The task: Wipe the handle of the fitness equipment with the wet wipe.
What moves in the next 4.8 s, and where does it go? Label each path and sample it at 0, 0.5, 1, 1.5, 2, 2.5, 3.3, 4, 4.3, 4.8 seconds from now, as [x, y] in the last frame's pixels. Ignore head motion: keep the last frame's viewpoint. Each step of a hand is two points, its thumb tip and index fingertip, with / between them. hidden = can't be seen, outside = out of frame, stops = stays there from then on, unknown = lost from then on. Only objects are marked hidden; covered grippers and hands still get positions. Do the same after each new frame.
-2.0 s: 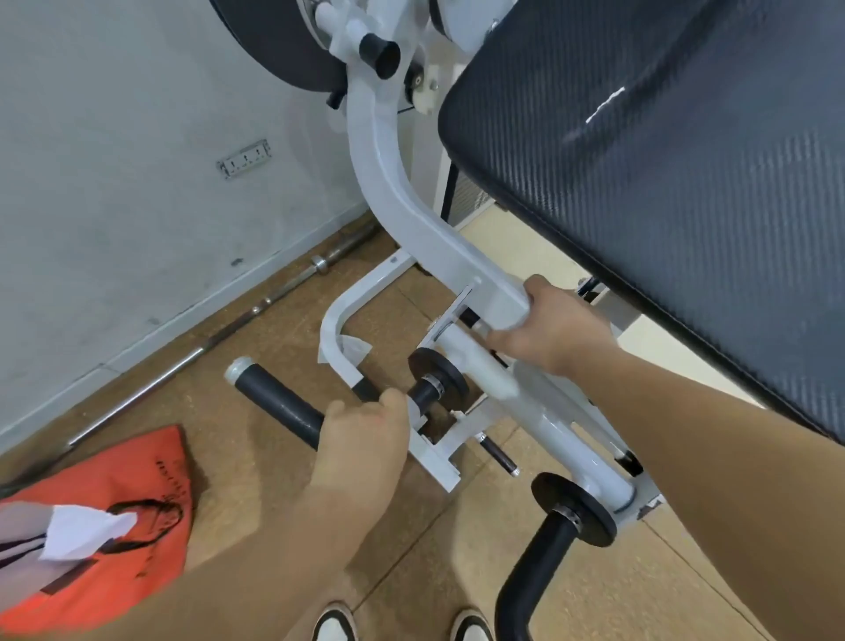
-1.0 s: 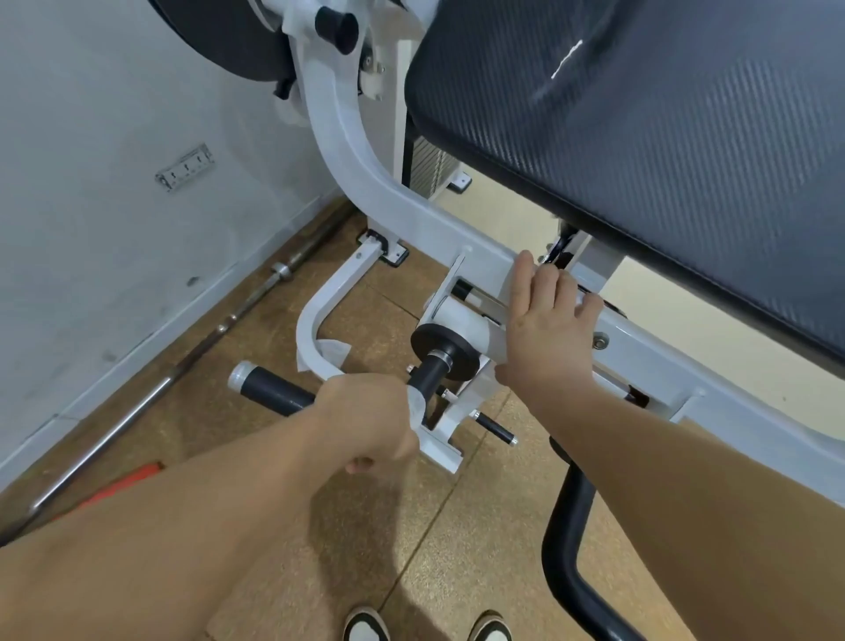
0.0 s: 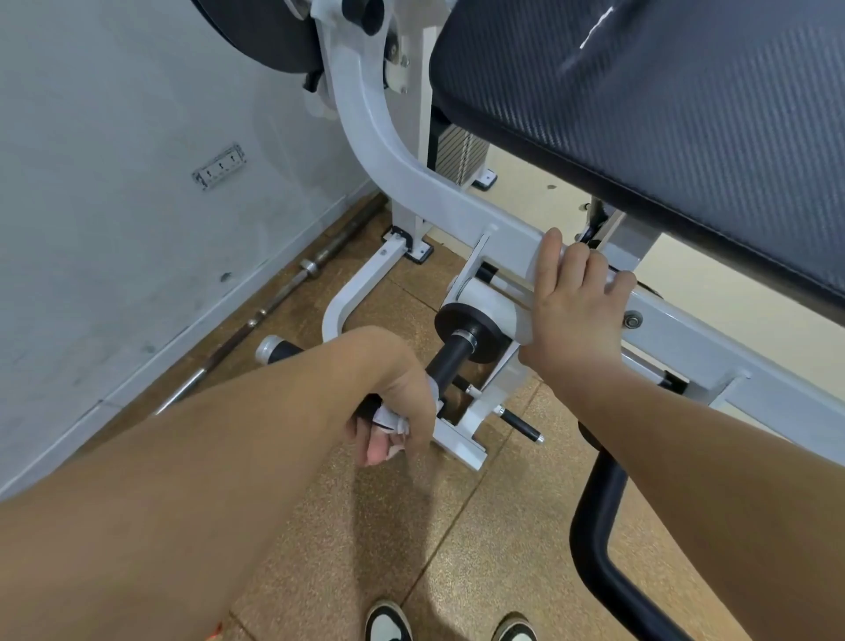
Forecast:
crumpled white wet wipe: [393, 418] [418, 405] [418, 409] [409, 420] [412, 443] [350, 391] [331, 373] [325, 374] [309, 390] [300, 422]
left hand: [407, 458]/[387, 453] [376, 434]/[374, 430] [382, 403]/[380, 403] [379, 420]/[383, 413] [430, 434]/[410, 423] [327, 391]/[336, 383] [302, 380]/[306, 379] [287, 384]/[286, 384] [294, 396]/[288, 393] [315, 422]/[301, 414]

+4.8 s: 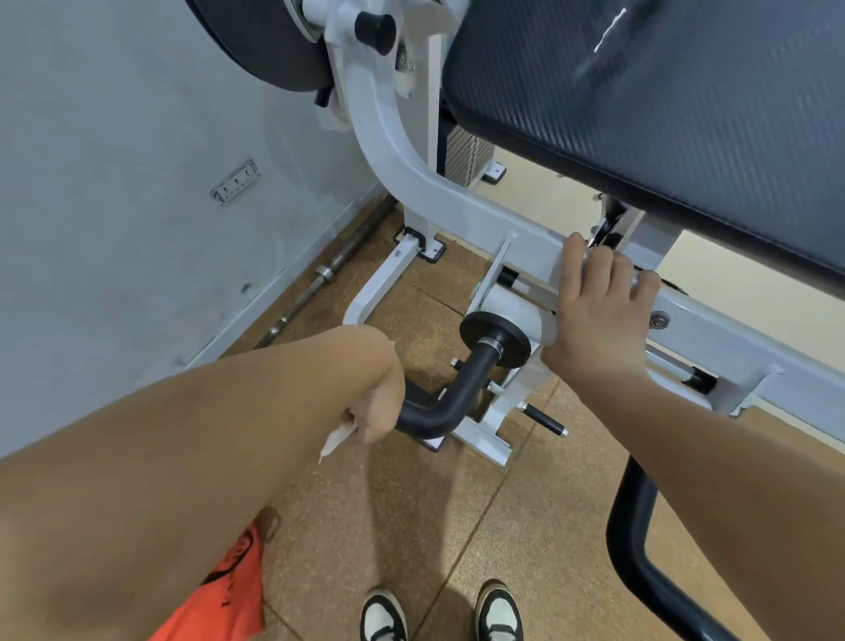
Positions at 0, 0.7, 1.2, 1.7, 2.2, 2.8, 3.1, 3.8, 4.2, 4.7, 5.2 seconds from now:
crumpled white wet wipe: [339, 436] [398, 461] [457, 427] [484, 409] [492, 357] [457, 424] [401, 425] [465, 413] [442, 438] [342, 398] [328, 412]
left hand: [353, 434]/[340, 429] [407, 451]/[408, 441] [470, 414]/[429, 422] [499, 369]/[482, 364] [472, 375]/[472, 374] [426, 421]/[425, 412] [382, 417]/[385, 414] [467, 447]/[440, 423] [412, 425]/[416, 418] [334, 383]/[332, 385] [352, 427]/[354, 408]
right hand: [561, 347]/[590, 245] [562, 349]/[591, 244] [528, 344]/[581, 250] [532, 330]/[572, 255] [528, 332]/[572, 252] [515, 335]/[572, 248] [516, 331]/[575, 247] [525, 320]/[578, 246] [525, 323]/[579, 247] [521, 322]/[579, 246] [515, 324]/[580, 244]

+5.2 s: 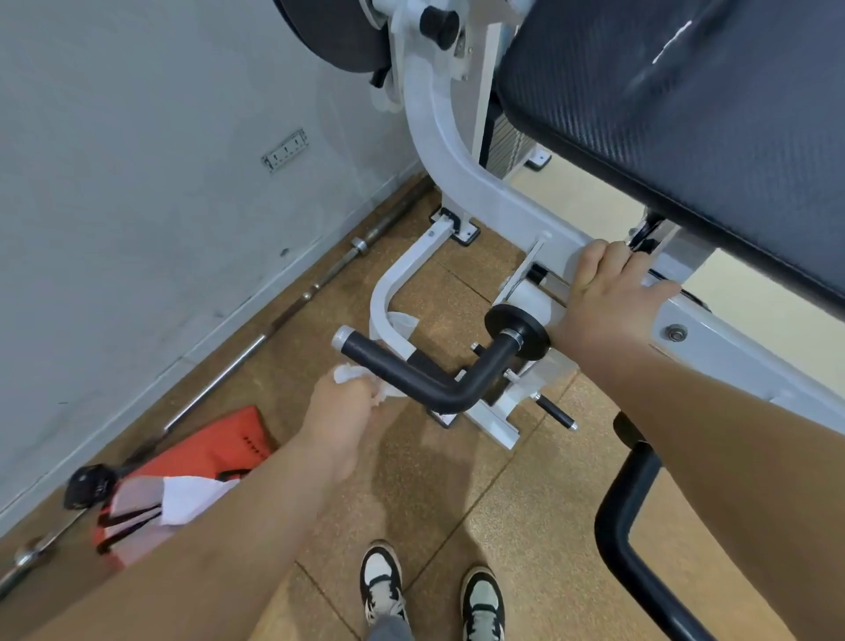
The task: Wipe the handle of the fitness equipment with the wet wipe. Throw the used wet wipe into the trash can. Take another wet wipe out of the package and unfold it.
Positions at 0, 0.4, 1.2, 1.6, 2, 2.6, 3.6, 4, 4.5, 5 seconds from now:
crumpled white wet wipe: [359, 379] [312, 344] [372, 625] outside outside outside hidden hidden hidden hidden
left hand: [378, 395]/[382, 378] [342, 345]/[328, 342] [358, 573]/[407, 545] outside outside outside unknown
right hand: [537, 320]/[611, 251] [551, 316]/[615, 253] [409, 537]/[411, 532] outside outside outside unknown

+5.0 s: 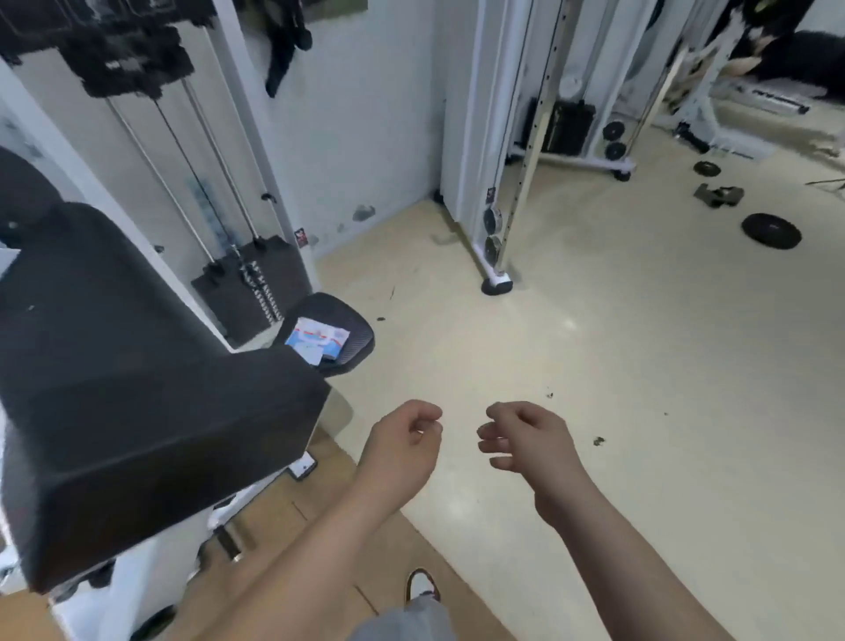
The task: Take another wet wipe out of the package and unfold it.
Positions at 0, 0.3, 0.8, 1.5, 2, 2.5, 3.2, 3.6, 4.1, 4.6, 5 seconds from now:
left hand: [433, 426]/[444, 417] [432, 327]/[437, 317] [351, 295]/[348, 287] [308, 329]/[315, 328] [314, 333]/[320, 337] [328, 337]/[308, 339] [315, 328]/[314, 331] [305, 336]/[310, 332] [317, 325]/[309, 332] [317, 326]/[317, 328] [305, 331]/[313, 334]
right hand: [497, 412]/[488, 420] [456, 309]/[451, 318] [378, 263]/[381, 272] [319, 309]/[330, 311] [316, 326]/[327, 334] stops

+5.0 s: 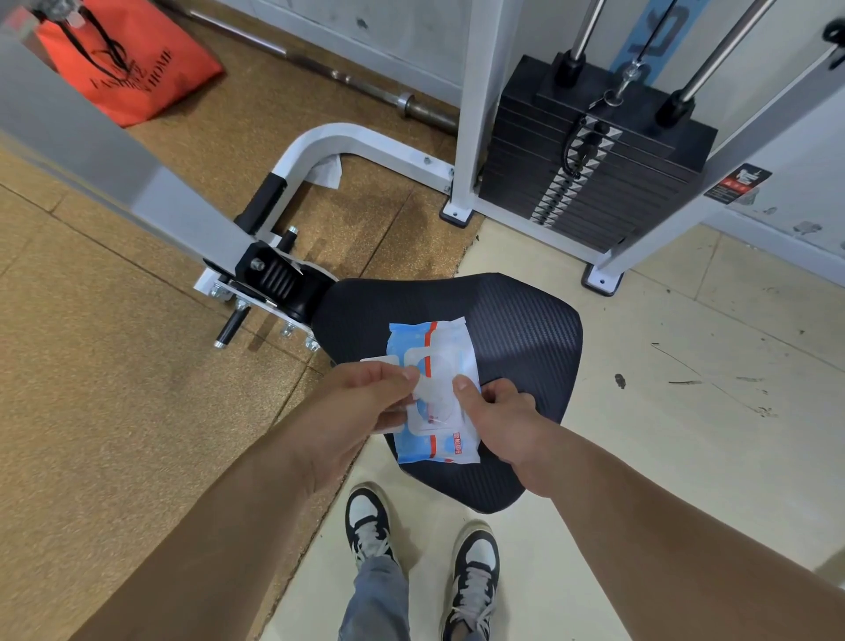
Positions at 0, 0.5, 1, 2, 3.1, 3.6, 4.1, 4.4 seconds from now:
unfolded white wet wipe: hidden [425, 382] [417, 375] [392, 403] [503, 492] hidden hidden hidden
left hand: [413, 372]/[424, 386] [446, 377]/[420, 364] [398, 348]/[420, 357] [389, 408]/[379, 417] [498, 515]/[517, 441] unknown
right hand: [462, 374]/[475, 392] [457, 373]/[474, 394] [460, 370]/[474, 391] [459, 372]/[476, 391] [575, 388]/[493, 429] unknown

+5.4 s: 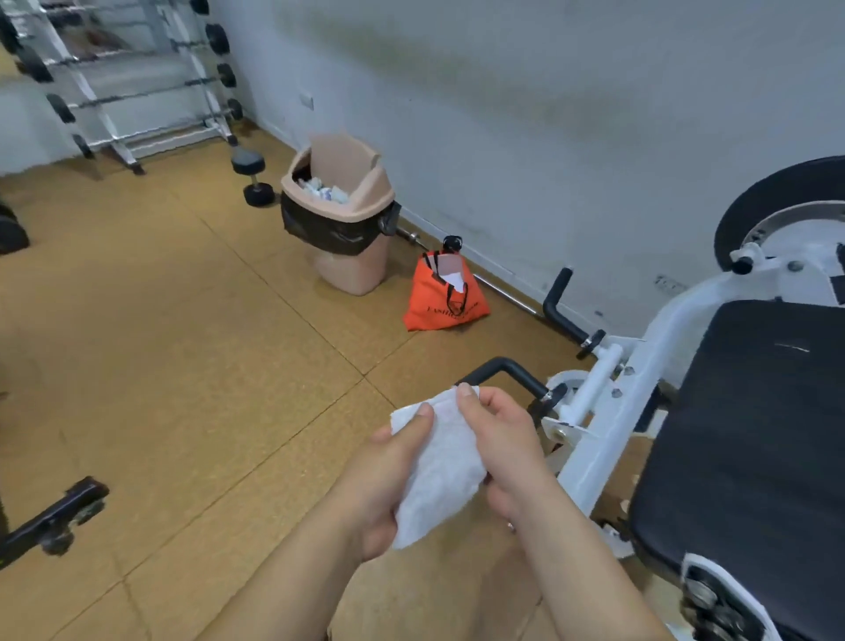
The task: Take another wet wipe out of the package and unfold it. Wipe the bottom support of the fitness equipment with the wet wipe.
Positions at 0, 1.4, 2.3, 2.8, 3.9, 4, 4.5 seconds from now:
unfolded white wet wipe: [440, 463] [489, 330] [515, 410] [506, 443] [523, 505] [520, 500] [515, 497]
left hand: [429, 410]/[446, 422] [506, 320]/[503, 326] [520, 411]/[522, 413] [520, 434]/[528, 440] [493, 455]/[511, 457] [497, 452]/[512, 455] [496, 449]/[520, 456]
right hand: [458, 387]/[453, 409] [498, 332]/[491, 337] [513, 407]/[510, 419] [520, 435]/[516, 444] [530, 500]/[542, 520] [532, 498]/[545, 509] [521, 492]/[523, 502]

